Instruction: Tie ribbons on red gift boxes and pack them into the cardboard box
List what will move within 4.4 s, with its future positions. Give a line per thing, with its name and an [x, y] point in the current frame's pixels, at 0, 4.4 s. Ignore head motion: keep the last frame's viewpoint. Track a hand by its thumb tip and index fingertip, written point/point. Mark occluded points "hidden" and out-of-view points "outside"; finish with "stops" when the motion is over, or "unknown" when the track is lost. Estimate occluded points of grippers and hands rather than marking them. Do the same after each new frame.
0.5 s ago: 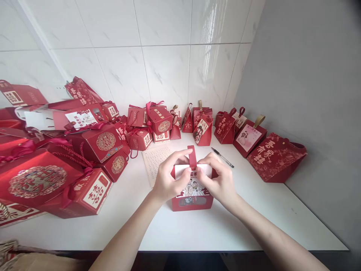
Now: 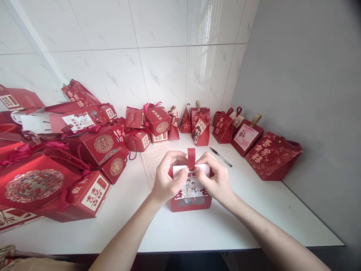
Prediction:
left hand: [187, 169]/[186, 157] [197, 188]/[192, 177]
right hand: [197, 167]/[197, 172] [200, 184]/[199, 180]

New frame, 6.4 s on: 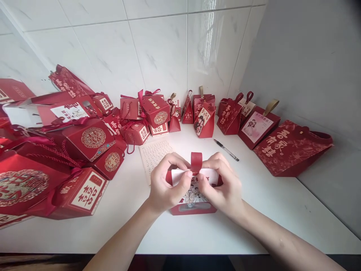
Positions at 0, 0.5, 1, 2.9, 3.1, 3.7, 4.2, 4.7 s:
red gift box with white picture card and window: [193, 190] [193, 191] [217, 149] [201, 149] [199, 148] [202, 151] [208, 149] [206, 160]
left hand: [191, 174]/[186, 172] [188, 172]/[184, 169] [195, 168]/[184, 144] [182, 157]/[180, 147] [178, 151]/[178, 142] [199, 180]/[180, 140] [192, 167]/[189, 148] [197, 175]/[192, 160]
right hand: [201, 172]/[199, 173] [201, 171]/[199, 176] [250, 132]/[247, 134] [216, 139]/[212, 143] [222, 135]/[215, 141] [221, 139]/[219, 135] [233, 132]/[224, 132] [228, 137]/[218, 134]

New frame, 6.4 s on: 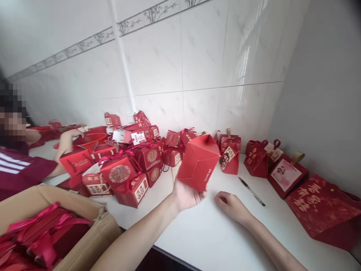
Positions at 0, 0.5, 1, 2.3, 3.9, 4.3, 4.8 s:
red gift box with white picture card and window: [199, 163] [164, 157] [216, 216] [265, 170] stops
small red cube gift box with gold emblem and ribbon: [188, 137] [188, 137] [188, 137] [188, 137] [216, 184] [219, 187] [219, 189]
left hand: [193, 166]/[205, 173] [148, 166]/[159, 170] [195, 249]/[195, 204] [209, 212]/[216, 203] [197, 169]/[200, 169] [205, 174]/[204, 170] [213, 179]/[213, 173]

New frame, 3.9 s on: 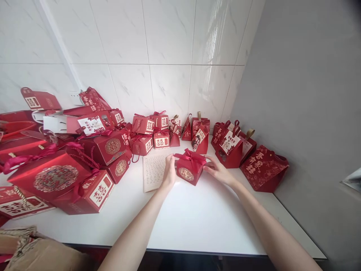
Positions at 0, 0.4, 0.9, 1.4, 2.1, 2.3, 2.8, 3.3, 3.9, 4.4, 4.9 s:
small red cube gift box with gold emblem and ribbon: [190, 168] [192, 171] [193, 173] [194, 181] [192, 187] [192, 185] [186, 185] [188, 185] [192, 185] [193, 184] [195, 183]
left hand: [171, 156]/[173, 155] [178, 159]/[178, 156] [187, 163]/[187, 157] [189, 169]/[190, 168] [192, 173]/[191, 175] [192, 173]/[191, 175] [192, 172]/[191, 174] [192, 172]/[191, 173] [187, 164]/[183, 163] [184, 161]/[180, 166] [183, 162]/[179, 167]
right hand: [204, 167]/[201, 155] [208, 161]/[206, 158] [193, 179]/[185, 176] [201, 168]/[213, 177] [200, 180]/[212, 186] [201, 182]/[214, 186] [184, 194]/[184, 189] [184, 192]/[181, 195] [203, 161]/[207, 169] [199, 163]/[206, 172] [201, 163]/[208, 171]

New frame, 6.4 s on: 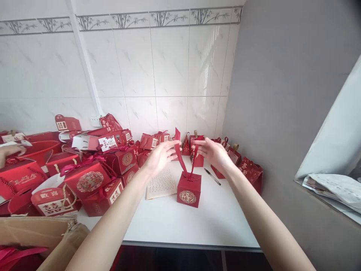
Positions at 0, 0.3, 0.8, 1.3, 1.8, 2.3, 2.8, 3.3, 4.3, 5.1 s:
small red cube gift box with gold emblem and ribbon: [189, 190] [188, 196] [189, 194] [191, 201] [193, 204] [191, 203] [190, 204] [186, 207] [186, 207] [183, 212]
left hand: [169, 143]/[178, 143] [170, 141]/[174, 145] [189, 189]/[184, 189] [187, 189]/[186, 190] [190, 189]/[189, 192] [185, 185]/[187, 188] [182, 179]/[183, 185] [172, 176]/[174, 187] [157, 165]/[154, 169] [175, 148]/[176, 153]
right hand: [204, 139]/[197, 144] [201, 142]/[195, 151] [192, 181]/[187, 184] [192, 188]/[191, 189] [192, 185]/[194, 188] [192, 189]/[191, 189] [191, 193]/[192, 193] [192, 196]/[190, 196] [210, 170]/[210, 172] [190, 157]/[188, 160]

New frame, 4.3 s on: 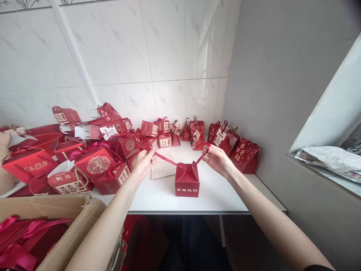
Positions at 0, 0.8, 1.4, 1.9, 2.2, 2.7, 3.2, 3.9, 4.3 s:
left hand: [158, 147]/[156, 151] [174, 129]/[176, 133] [187, 132]/[188, 134] [187, 125]/[187, 132] [185, 127]/[188, 131] [193, 134]/[194, 140] [188, 135]/[191, 137] [155, 157]/[155, 158] [152, 168]/[151, 169]
right hand: [208, 148]/[208, 151] [189, 136]/[187, 140] [189, 126]/[191, 126] [186, 126]/[191, 131] [188, 143]/[186, 146] [191, 142]/[192, 138] [193, 136]/[189, 131] [225, 152]/[233, 143] [232, 167]/[234, 159]

